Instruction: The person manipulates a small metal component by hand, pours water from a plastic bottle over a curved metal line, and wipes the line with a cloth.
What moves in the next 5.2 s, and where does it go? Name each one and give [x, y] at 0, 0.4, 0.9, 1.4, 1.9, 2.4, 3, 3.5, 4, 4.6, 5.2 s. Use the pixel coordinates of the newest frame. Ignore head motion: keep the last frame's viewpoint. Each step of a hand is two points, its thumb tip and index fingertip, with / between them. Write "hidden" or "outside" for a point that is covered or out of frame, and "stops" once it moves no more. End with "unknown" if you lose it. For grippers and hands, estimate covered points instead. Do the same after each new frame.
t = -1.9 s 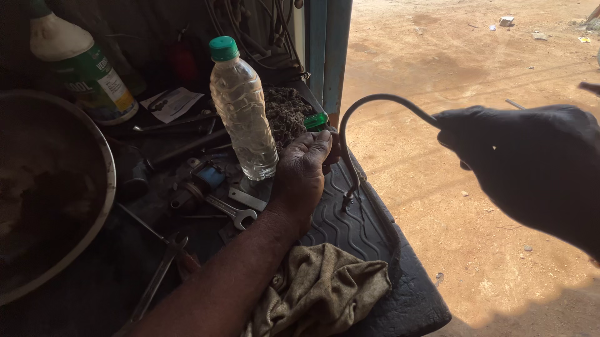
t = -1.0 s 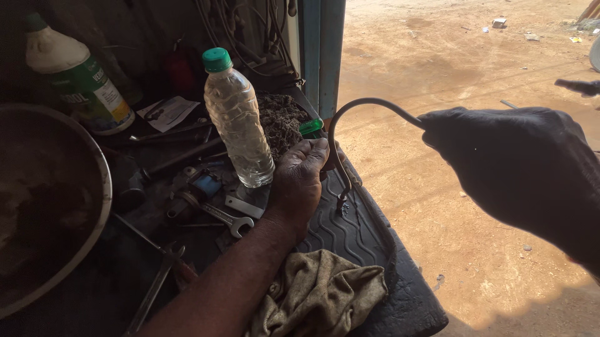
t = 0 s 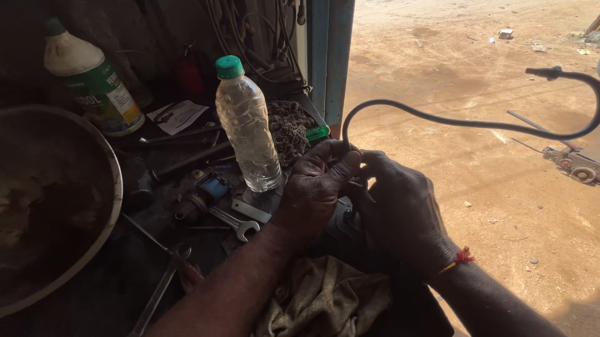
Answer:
curved metal fuel line: [459, 123] [385, 101] [390, 98] [413, 99] [427, 76] [407, 100] [483, 206] [498, 204] [453, 194] [460, 206] [451, 205]
dirty khaki cloth: [328, 298] [328, 298] [328, 298] [328, 298] [328, 298] [328, 298] [328, 298] [357, 244] [370, 255] [375, 239] [377, 243]
left hand: [350, 156]/[358, 160] [352, 153]/[359, 146] [339, 144]/[353, 130] [324, 131]/[350, 140] [323, 136]/[349, 144] [320, 138]/[346, 148] [358, 311]/[355, 259] [372, 181]/[366, 181] [400, 218]/[399, 208] [369, 180]/[376, 182] [390, 185]/[387, 193]
right hand: [345, 186]/[354, 163] [348, 191]/[352, 180] [382, 175]/[368, 161] [373, 183]/[357, 169] [385, 168]/[369, 157] [383, 186]/[366, 168] [465, 198]/[454, 190] [465, 198]/[449, 190] [432, 204]/[413, 193] [442, 202]/[428, 189] [424, 207]/[400, 211]

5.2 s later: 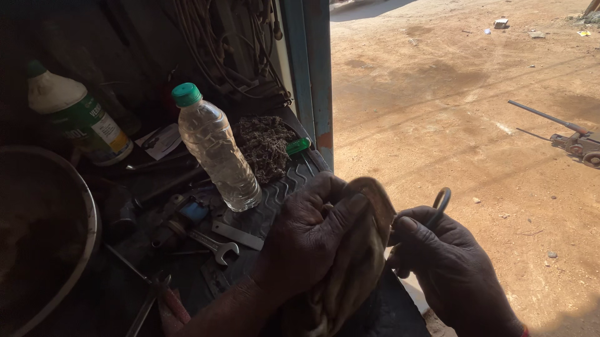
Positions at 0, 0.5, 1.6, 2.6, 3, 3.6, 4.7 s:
curved metal fuel line: [437, 212] [427, 90] [355, 103] [370, 116] [482, 139] [436, 243] [391, 247]
dirty khaki cloth: [349, 262] [285, 253] [234, 311] [219, 319] [220, 315] [247, 319] [247, 319]
left hand: [362, 199]/[362, 207] [290, 203]/[296, 186] [303, 266]/[304, 264] [291, 244]/[299, 234] [308, 232]/[304, 223] [300, 157]/[329, 170] [354, 239]/[356, 232]
right hand: [409, 216]/[386, 220] [390, 194]/[378, 181] [344, 188]/[337, 183] [334, 206]/[327, 197] [529, 206]/[524, 186] [501, 292]/[491, 281] [387, 286]/[381, 248]

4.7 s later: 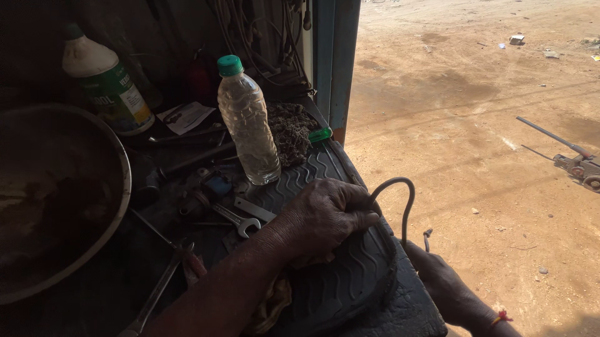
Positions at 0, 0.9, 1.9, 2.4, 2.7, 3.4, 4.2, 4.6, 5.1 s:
curved metal fuel line: [404, 234] [419, 245] [411, 254] [429, 253] [428, 239] [437, 246] [443, 237] [442, 237] [499, 216]
dirty khaki cloth: [279, 286] [279, 286] [279, 286] [279, 286] [279, 286] [350, 199] [349, 230] [379, 211] [349, 216]
left hand: [376, 219]/[376, 214] [368, 183]/[368, 173] [357, 179]/[360, 171] [358, 178]/[360, 170] [358, 184]/[355, 175] [324, 133]/[338, 132] [358, 158]/[377, 158] [363, 163]/[353, 122] [311, 140]/[338, 145]
right hand: [393, 274]/[390, 238] [408, 271]/[402, 253] [403, 268]/[394, 254] [404, 268]/[395, 255] [402, 270]/[401, 254] [421, 278]/[424, 267] [445, 255]/[440, 250] [444, 253]/[436, 254] [502, 229]/[472, 228]

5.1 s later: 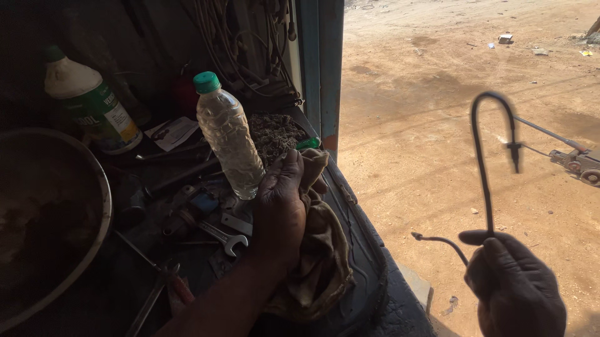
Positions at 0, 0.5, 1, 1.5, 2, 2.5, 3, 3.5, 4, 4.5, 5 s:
curved metal fuel line: [489, 225] [506, 184] [510, 192] [520, 195] [524, 195] [545, 201] [493, 201] [508, 200] [482, 205] [527, 201] [485, 200]
dirty khaki cloth: [321, 242] [327, 245] [314, 219] [334, 267] [334, 222] [319, 212] [370, 254] [362, 267] [365, 268] [326, 200] [375, 254]
left hand: [292, 155]/[321, 158] [309, 160]/[331, 166] [268, 138]/[295, 136] [359, 210]/[331, 229] [322, 171]/[336, 185] [307, 184]/[316, 171] [377, 235]/[382, 211] [369, 207]/[369, 220] [388, 227]/[377, 225] [290, 143]/[308, 169] [375, 227]/[367, 221]
right hand: [494, 238]/[463, 238] [463, 217]/[461, 201] [475, 227]/[468, 228] [528, 204]/[511, 227] [537, 203]/[517, 225] [544, 209]/[526, 242] [508, 214]/[479, 227] [522, 213]/[491, 223] [493, 217]/[478, 230] [534, 211]/[507, 230] [503, 209]/[481, 220]

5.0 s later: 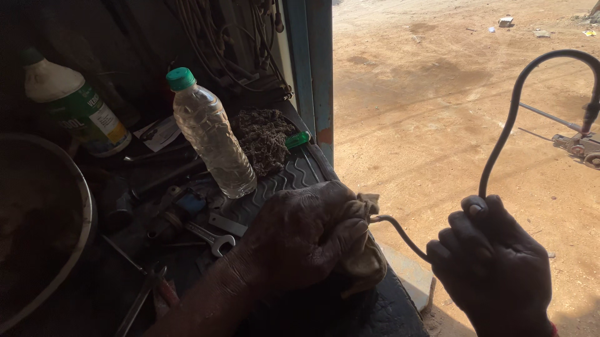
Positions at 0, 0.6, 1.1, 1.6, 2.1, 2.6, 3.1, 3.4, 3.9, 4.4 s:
curved metal fuel line: [483, 189] [523, 201] [488, 201] [542, 189] [487, 189] [518, 193] [518, 190] [509, 190] [482, 181] [442, 151]
dirty khaki cloth: [364, 251] [358, 251] [357, 266] [316, 201] [354, 246] [303, 210] [217, 219] stops
left hand: [365, 222]/[358, 216] [354, 184]/[345, 215] [370, 231]/[351, 218] [291, 149]/[303, 171] [366, 211]/[362, 207] [292, 156]/[289, 157] [354, 205]/[344, 205] [382, 248]/[366, 231] [375, 239]/[371, 206] [361, 224]/[361, 226]
right hand: [502, 198]/[479, 210] [506, 212]/[478, 227] [492, 220]/[462, 236] [542, 199]/[516, 218] [505, 199]/[487, 214] [513, 210]/[484, 234] [516, 215]/[492, 239] [510, 212]/[487, 238] [459, 217]/[447, 200] [468, 148]/[457, 139]

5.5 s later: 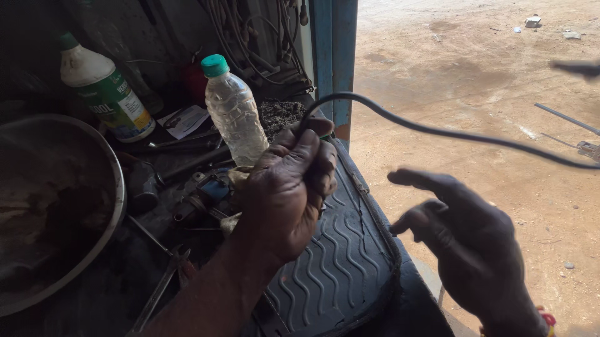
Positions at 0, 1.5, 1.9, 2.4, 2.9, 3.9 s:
curved metal fuel line: [450, 133] [443, 163] [440, 144] [438, 130] [443, 145] [445, 149]
left hand: [306, 135]/[325, 131] [321, 147]/[339, 168] [320, 146]/[338, 171] [320, 140]/[332, 165] [331, 156]/[335, 181] [334, 164]/[330, 187]
right hand: [423, 209]/[410, 170] [570, 208]/[535, 196] [537, 194]/[510, 187] [556, 190]/[514, 181] [583, 212]/[540, 219] [545, 210]/[519, 190]

